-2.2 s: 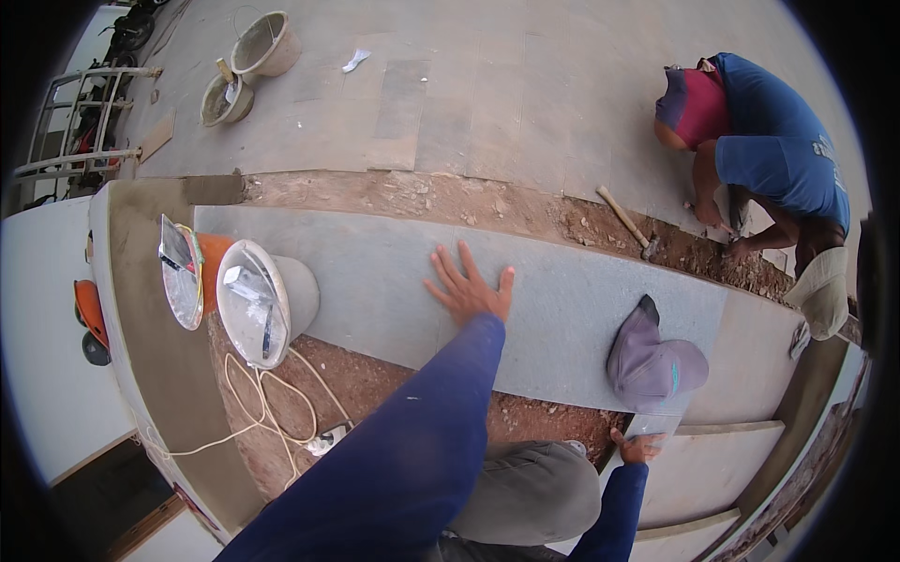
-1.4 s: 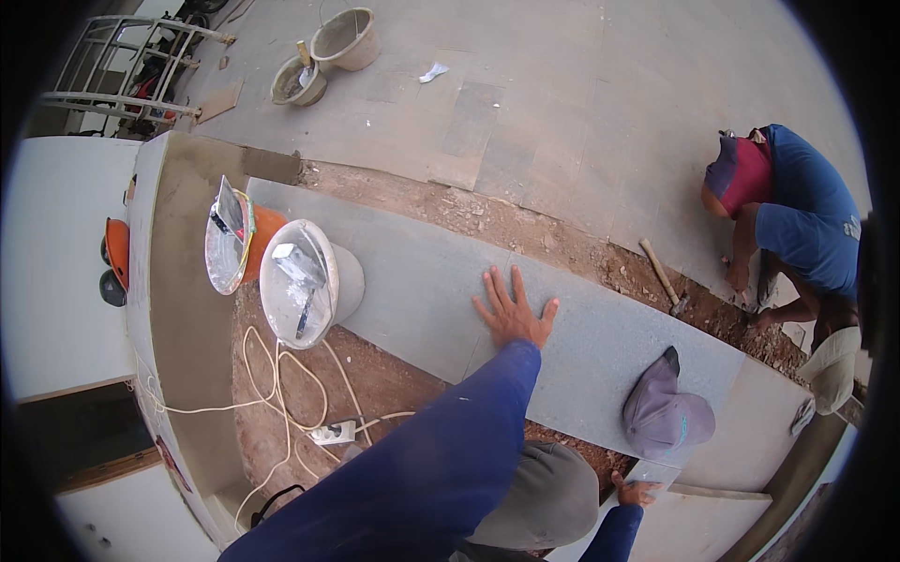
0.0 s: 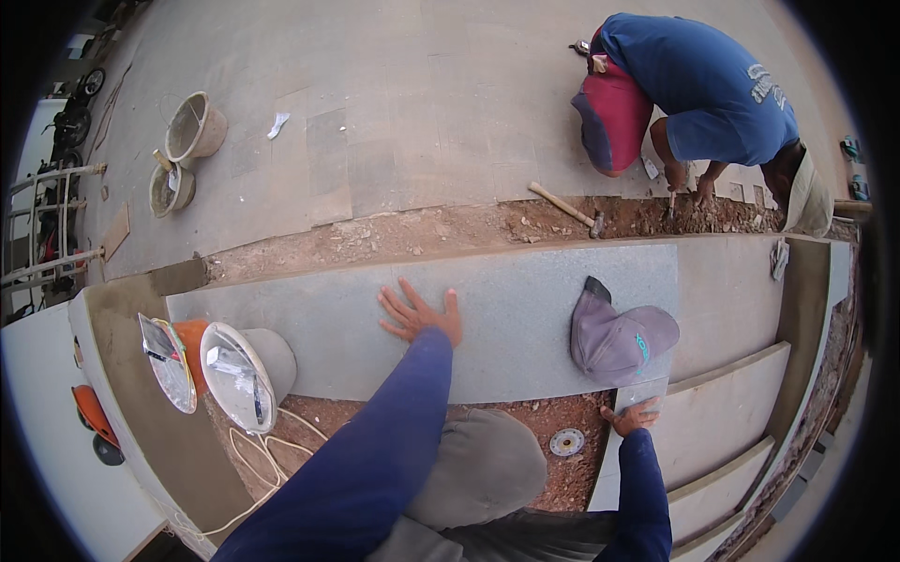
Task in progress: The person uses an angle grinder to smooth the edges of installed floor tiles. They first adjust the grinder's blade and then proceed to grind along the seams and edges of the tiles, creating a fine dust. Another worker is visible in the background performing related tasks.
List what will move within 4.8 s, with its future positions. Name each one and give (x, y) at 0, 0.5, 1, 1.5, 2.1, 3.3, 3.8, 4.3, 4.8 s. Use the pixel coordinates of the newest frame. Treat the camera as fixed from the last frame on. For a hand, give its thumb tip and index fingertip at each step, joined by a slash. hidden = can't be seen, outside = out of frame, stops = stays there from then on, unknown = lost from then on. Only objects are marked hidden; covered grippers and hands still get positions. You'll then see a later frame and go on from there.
teal angle grinder: hidden hidden hidden hidden hidden outside outside outside (543, 531)
silver diamond cup wheel: (567, 443) (567, 443) (567, 443) (567, 443) (567, 443) (521, 524) (516, 539) stops
black cutting disc: hidden hidden hidden hidden hidden outside outside outside (577, 555)
silver lock nut: hidden hidden hidden hidden hidden outside outside outside (577, 555)

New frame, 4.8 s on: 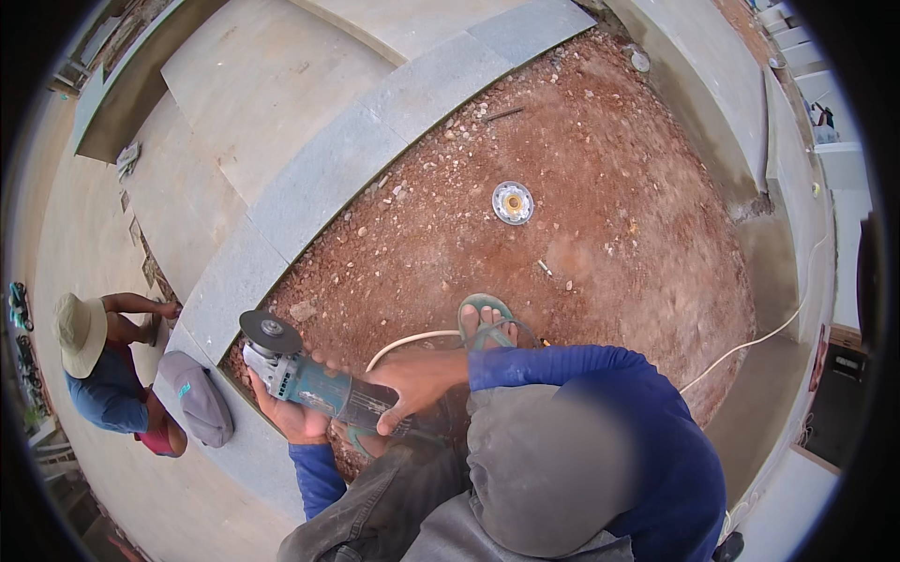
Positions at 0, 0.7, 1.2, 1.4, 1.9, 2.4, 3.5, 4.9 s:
teal angle grinder: (316, 386) (363, 415) (370, 409) (369, 413) (339, 409) (335, 410) (351, 409) (338, 397)
black cutting disc: (270, 332) (330, 345) (334, 339) (327, 352) (307, 355) (306, 354) (314, 345) (319, 335)
silver lock nut: (271, 327) hidden hidden hidden (312, 349) (311, 346) (320, 341) hidden
left hand: (248, 371)/(296, 340) (297, 391)/(329, 366) (313, 380)/(336, 353) (312, 374)/(337, 345) (291, 382)/(334, 348) (294, 385)/(337, 350) (297, 371)/(341, 335) (301, 346)/(344, 323)
right hand: (381, 428)/(361, 377) (304, 365)/(322, 337) (311, 355)/(322, 338) (312, 375)/(309, 331) (366, 346)/(358, 286) (348, 340)/(351, 288) (342, 357)/(327, 318) (331, 308)/(336, 304)

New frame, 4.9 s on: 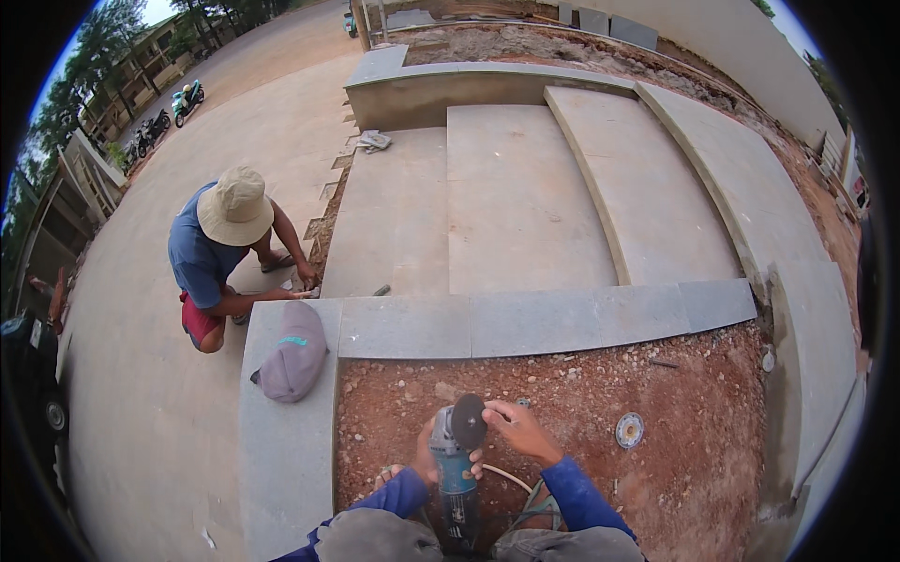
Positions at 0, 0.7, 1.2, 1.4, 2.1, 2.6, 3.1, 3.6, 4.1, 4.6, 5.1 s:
teal angle grinder: (456, 468) (459, 442) (441, 465) (442, 468) (445, 470) (447, 471) (450, 473) (445, 472) (433, 472) (442, 472) (445, 482)
silver diamond cup wheel: (629, 430) (629, 430) (629, 430) (629, 430) (629, 430) (629, 430) (629, 430) (629, 430) (629, 427) (642, 424) (448, 428)
black cutting disc: (470, 420) (604, 314) (577, 327) stops
dark inner flange washer: hidden (469, 399) (441, 416) (440, 416) (474, 422) (458, 421) (451, 424) (450, 421) (421, 420) (438, 422) hidden
left hand: (433, 412)/(480, 426) (426, 406)/(474, 427) (409, 411)/(453, 418) (406, 412)/(447, 411) (412, 416)/(463, 427) (417, 414)/(467, 428) (414, 416)/(464, 420) (417, 415)/(462, 418) (421, 432)/(451, 442) (422, 432)/(460, 442) (428, 424)/(467, 441)
right hand: (486, 410)/(483, 409) (611, 322)/(613, 326) (443, 433)/(449, 400) (436, 434)/(442, 404) (465, 436)/(475, 410) (468, 420)/(465, 413) (454, 438)/(458, 413) (451, 440)/(455, 413) (609, 429)/(633, 419) (648, 429)/(653, 428) (475, 422)/(477, 418)

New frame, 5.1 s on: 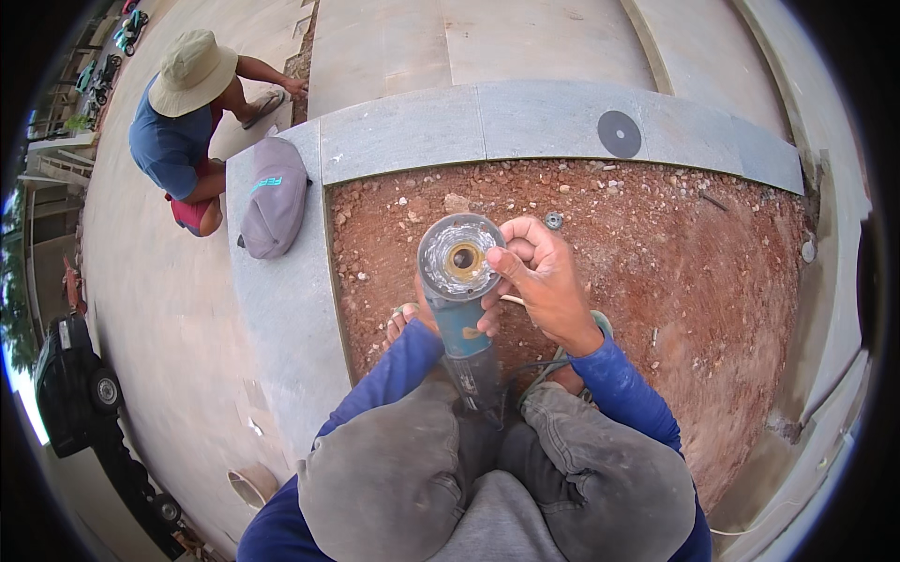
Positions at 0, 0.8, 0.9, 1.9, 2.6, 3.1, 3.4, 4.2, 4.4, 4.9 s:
silver diamond cup wheel: (461, 257) (435, 263) (440, 262) (440, 261) (444, 260) stops
silver lock nut: (553, 221) (553, 221) (553, 221) (519, 235) (442, 259) stops
left hand: (437, 251)/(487, 272) (440, 261)/(473, 289) (438, 263)/(472, 289) (418, 301)/(475, 283) (430, 249)/(477, 255) (434, 243)/(485, 253) (435, 242)/(485, 252) (437, 249)/(490, 260) stops
right hand: (496, 248)/(498, 242) (465, 255)/(475, 250) (473, 250)/(483, 245) (529, 247)/(535, 243) (462, 285)/(460, 268) (460, 283)/(453, 245) (456, 282)/(460, 247) (462, 292)/(460, 244) (458, 291)/(464, 246) (459, 295)/(465, 253)

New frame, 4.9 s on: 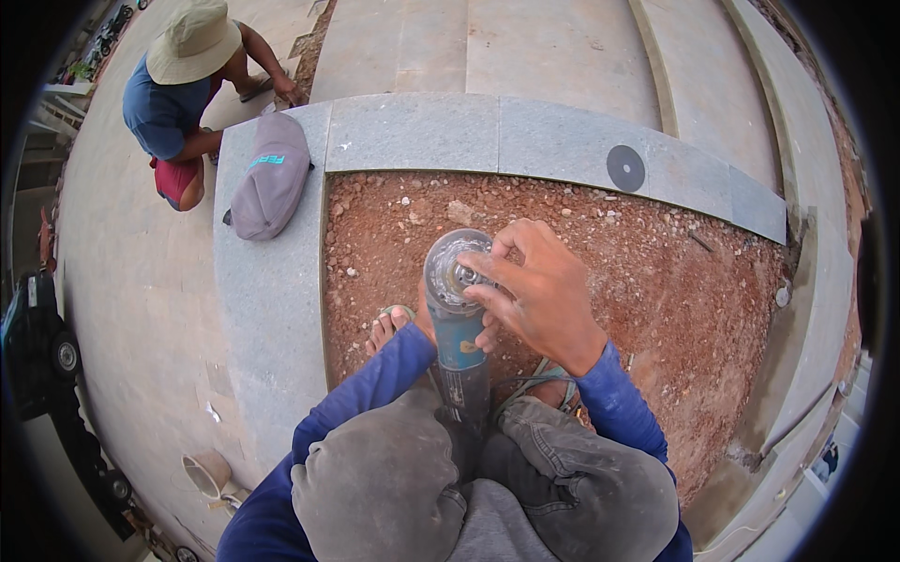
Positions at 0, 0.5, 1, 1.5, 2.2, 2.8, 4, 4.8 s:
teal angle grinder: (458, 340) (458, 340) (458, 341) (459, 342) (462, 337) (468, 337) (471, 332) (428, 226)
silver diamond cup wheel: (460, 270) (463, 269) (462, 269) (463, 271) (470, 267) (499, 269) (501, 286) (386, 92)
left hand: (440, 256)/(491, 275) (439, 256)/(491, 275) (435, 254)/(491, 263) (438, 255)/(492, 274) (435, 252)/(496, 274) (435, 267)/(498, 283) (452, 277)/(496, 281) (307, 177)/(406, 131)
right hand: (471, 305)/(485, 264) (476, 300)/(482, 258) (472, 314)/(490, 269) (477, 315)/(501, 279) (483, 295)/(486, 259) (498, 290)/(516, 256) (463, 313)/(474, 260) (442, 322)/(470, 193)

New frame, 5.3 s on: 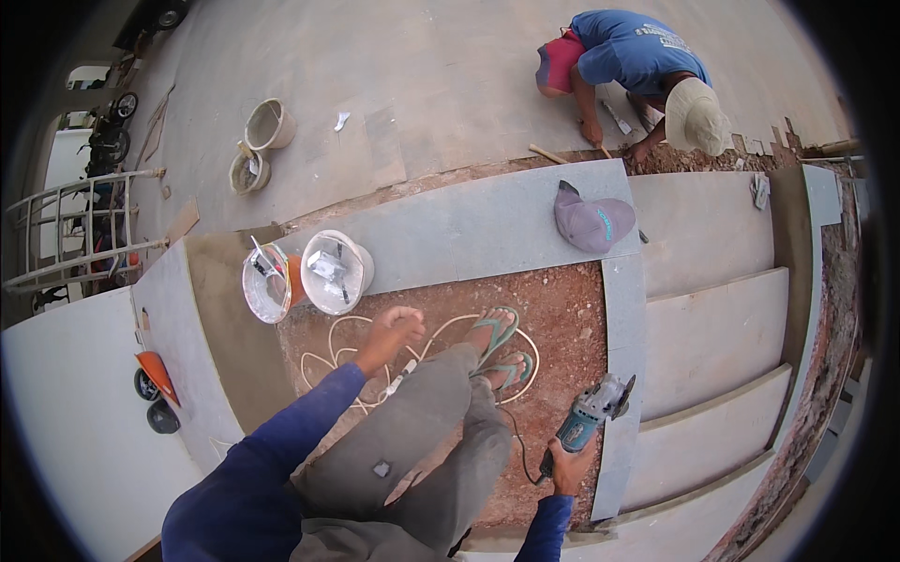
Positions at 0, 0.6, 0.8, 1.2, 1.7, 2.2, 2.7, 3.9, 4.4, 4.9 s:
teal angle grinder: (581, 424) (532, 398) (475, 340) (428, 142) (431, 18) (336, 40) (362, 91) (380, 122) (397, 140) (394, 134)
silver diamond cup wheel: (624, 396) (588, 370) (527, 324) (473, 140) (448, 36) (309, 68) (340, 112) (359, 139) (376, 159) (386, 157)
left hand: (418, 316)/(420, 318) (253, 297)/(256, 304) (206, 171)/(206, 180) (270, 36)/(277, 45) outside (430, 59)/(454, 66) (410, 130)/(408, 138) (441, 177)/(452, 188) (408, 118)/(406, 117) (401, 107)/(411, 119)
right hand: (554, 444)/(581, 427) (490, 404)/(528, 401) (434, 341)/(473, 347) (392, 135)/(425, 160) (416, 3)/(424, 30) (342, 19)/(353, 32) (370, 82)/(368, 89) (390, 113)/(383, 123) (408, 126)/(401, 136) (389, 135)/(396, 138)

